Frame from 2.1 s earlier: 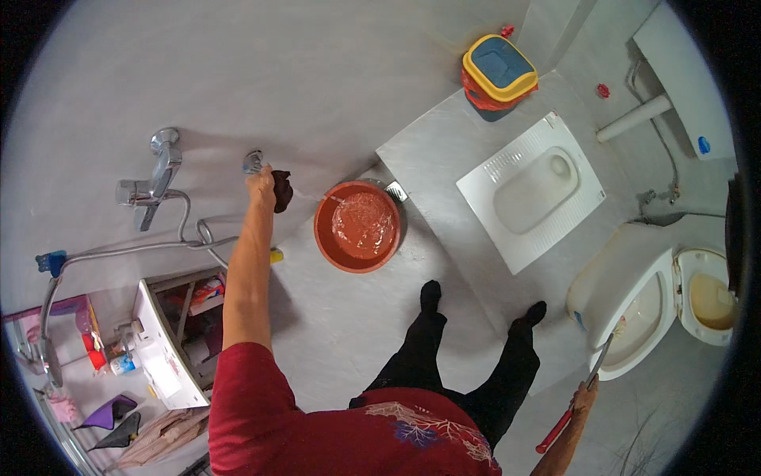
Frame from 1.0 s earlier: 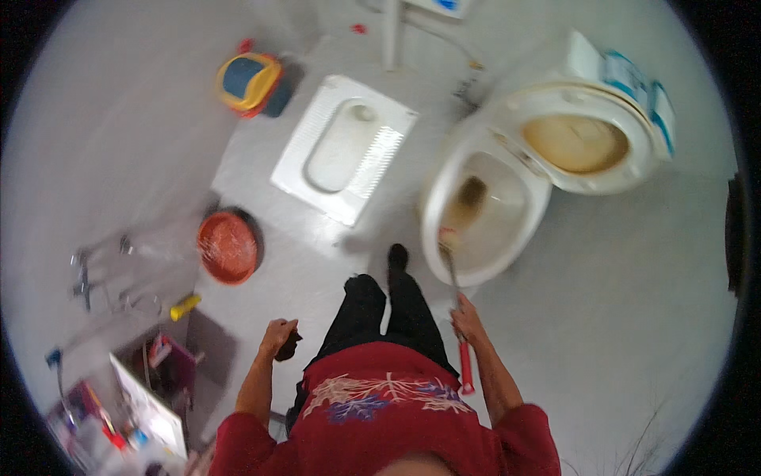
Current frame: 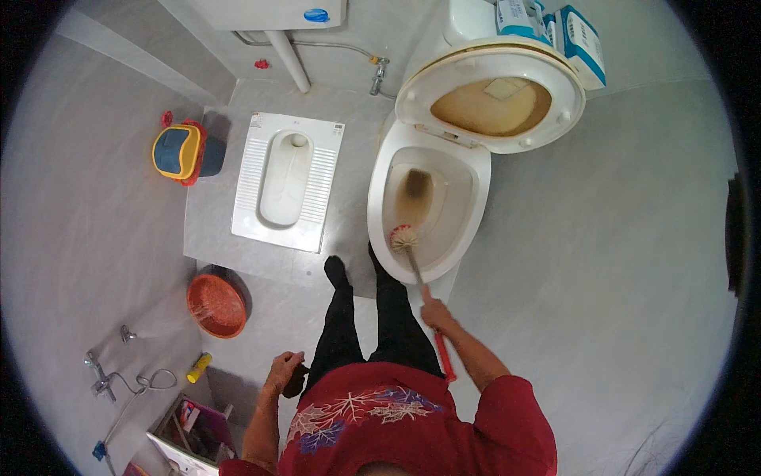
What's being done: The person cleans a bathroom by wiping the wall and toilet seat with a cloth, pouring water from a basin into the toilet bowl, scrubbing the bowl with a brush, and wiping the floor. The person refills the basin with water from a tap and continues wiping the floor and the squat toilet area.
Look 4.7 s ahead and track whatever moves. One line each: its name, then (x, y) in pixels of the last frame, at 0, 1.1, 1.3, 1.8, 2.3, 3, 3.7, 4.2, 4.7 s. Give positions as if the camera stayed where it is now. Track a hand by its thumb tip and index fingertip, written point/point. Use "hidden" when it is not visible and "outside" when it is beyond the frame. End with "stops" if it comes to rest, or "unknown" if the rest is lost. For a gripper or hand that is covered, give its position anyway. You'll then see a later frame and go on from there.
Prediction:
red-handled toilet brush: (426, 295) (462, 277) (464, 280) (461, 253) (326, 167) (252, 93) (221, 66) stops
dark brown cloth: (295, 380) (353, 372) (343, 371) (324, 370) (306, 368) hidden hidden (237, 225) (223, 45)
left hand: (303, 354)/(303, 362) (362, 348)/(356, 351) (380, 355)/(369, 348) (350, 356)/(350, 351) (307, 355)/(311, 350) (312, 286)/(319, 289) (298, 265)/(306, 266) (227, 234)/(232, 226) (235, 281)/(235, 277)
right hand: (425, 305)/(429, 281) (462, 286)/(458, 266) (467, 291)/(459, 272) (473, 308)/(468, 270) (353, 237)/(349, 222) (242, 95)/(241, 91) (200, 52)/(208, 41) (238, 223)/(225, 210) (247, 28)/(243, 14)

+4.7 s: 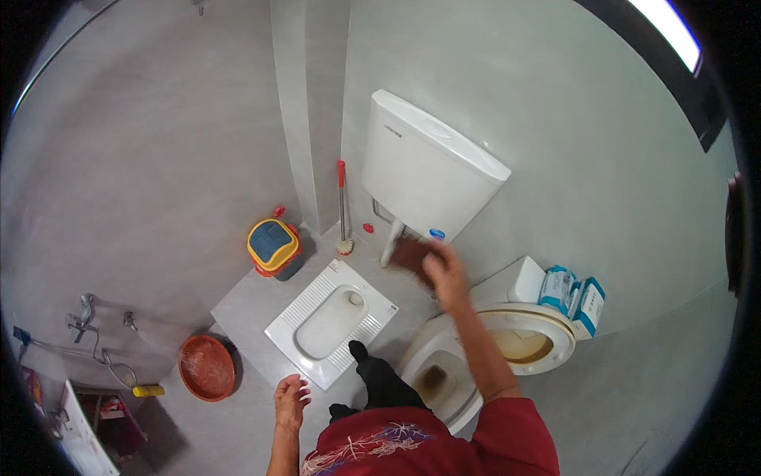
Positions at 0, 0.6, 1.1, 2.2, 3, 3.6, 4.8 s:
dark brown cloth: (413, 257) (478, 148) (385, 122) (388, 179) (418, 238) (407, 137) (526, 131)
left hand: (301, 381)/(300, 377) (310, 363)/(311, 363) (328, 360)/(329, 360) (326, 380)/(328, 381) (331, 378)/(333, 382) (304, 366)/(306, 369) (306, 369)/(305, 371)
right hand: (432, 261)/(431, 245) (470, 163)/(469, 147) (394, 144)/(381, 135) (400, 193)/(393, 189) (442, 248)/(433, 244) (413, 156)/(404, 142) (534, 135)/(536, 117)

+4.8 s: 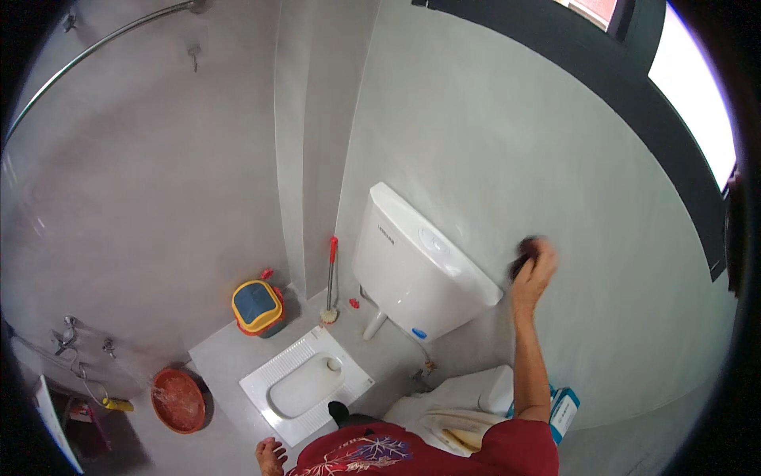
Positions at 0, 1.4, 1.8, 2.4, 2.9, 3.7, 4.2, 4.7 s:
dark brown cloth: (524, 256) (458, 100) (438, 151) (455, 219) (405, 199) (275, 352) (133, 356) (127, 363)
left hand: (272, 439)/(272, 439) (286, 427)/(287, 429) (299, 425)/(301, 427) (281, 453)/(283, 454) (280, 454)/(283, 455) outside outside outside
right hand: (532, 260)/(539, 242) (461, 105)/(450, 94) (448, 164)/(423, 152) (461, 228)/(454, 215) (408, 210)/(400, 194) (253, 340)/(269, 342) (124, 349)/(128, 345) (116, 354)/(123, 355)

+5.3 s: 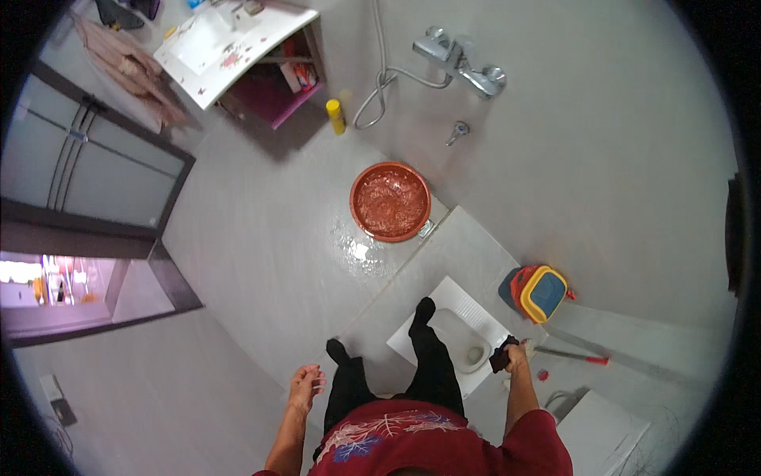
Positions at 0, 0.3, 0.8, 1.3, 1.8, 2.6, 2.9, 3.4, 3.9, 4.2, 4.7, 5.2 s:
dark brown cloth: (502, 356) (453, 376) (425, 393) (358, 335) (385, 328) (413, 300) (445, 287) (454, 241) (414, 275) (408, 275) (369, 249) (344, 228)
left hand: (315, 368)/(317, 368) (250, 355)/(254, 353) (231, 334)/(233, 333) (249, 307)/(248, 300) (216, 289)/(214, 289) (330, 254)/(331, 251) (340, 258)/(342, 254) (335, 258)/(341, 254) (331, 260)/(339, 257) (324, 259)/(333, 257) (313, 254)/(324, 252) (308, 253)/(320, 248)
right hand: (506, 348)/(504, 343) (460, 370)/(459, 362) (432, 385)/(430, 380) (366, 337)/(372, 334) (388, 338)/(402, 334) (395, 297)/(409, 294) (446, 268)/(458, 268) (446, 224)/(455, 219) (400, 268)/(406, 263) (400, 258)/(403, 259) (367, 240)/(372, 238) (337, 233)/(342, 229)

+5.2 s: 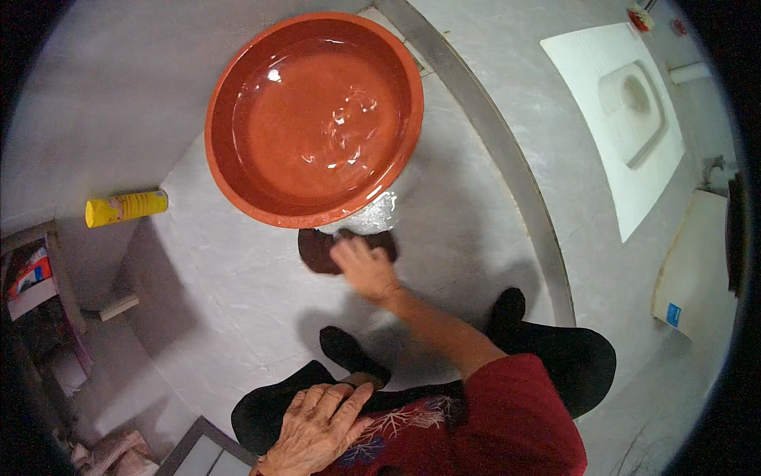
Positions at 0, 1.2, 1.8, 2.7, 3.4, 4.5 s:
dark brown cloth: (342, 249) (405, 214) (378, 233) (353, 271) (419, 104) (307, 148)
orange plastic basin: (314, 120) (314, 120) (314, 120) (314, 120) (314, 120) (319, 143)
left hand: (374, 426)/(372, 389) (379, 427)/(392, 398) (357, 420)/(370, 394) (336, 442)/(332, 408) (284, 298)/(278, 269) (285, 232)/(283, 225)
right hand: (349, 269)/(343, 254) (391, 229)/(392, 204) (333, 244)/(334, 217) (375, 290)/(359, 291) (387, 91)/(379, 85) (422, 118)/(429, 100)

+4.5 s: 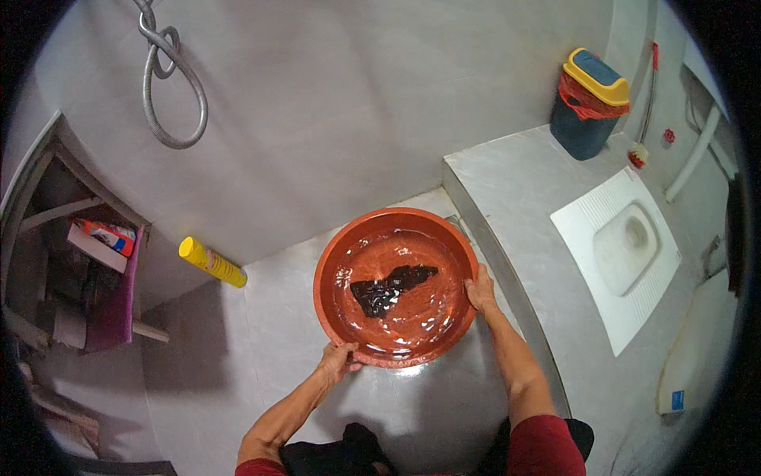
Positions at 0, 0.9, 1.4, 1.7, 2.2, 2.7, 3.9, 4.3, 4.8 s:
dark brown cloth: (388, 289) (396, 307) (380, 323) (381, 304) (393, 330) (381, 312) (399, 306) (408, 324) (399, 317)
orange plastic basin: (397, 288) (411, 328) stops
left hand: (358, 344)/(355, 339) (384, 351)/(385, 352) (382, 299)/(407, 312) (375, 293)/(397, 304) (365, 316)/(370, 327) (386, 289)/(397, 303) (384, 297)/(395, 306) (376, 304)/(378, 315) (381, 294)/(404, 307)
right hand: (469, 280)/(474, 268) (410, 323)/(418, 314) (370, 341)/(373, 331) (352, 318)/(366, 320) (425, 320)/(435, 313) (352, 331)/(358, 329) (362, 315)/(369, 317) (441, 306)/(448, 305) (366, 336)/(363, 329)

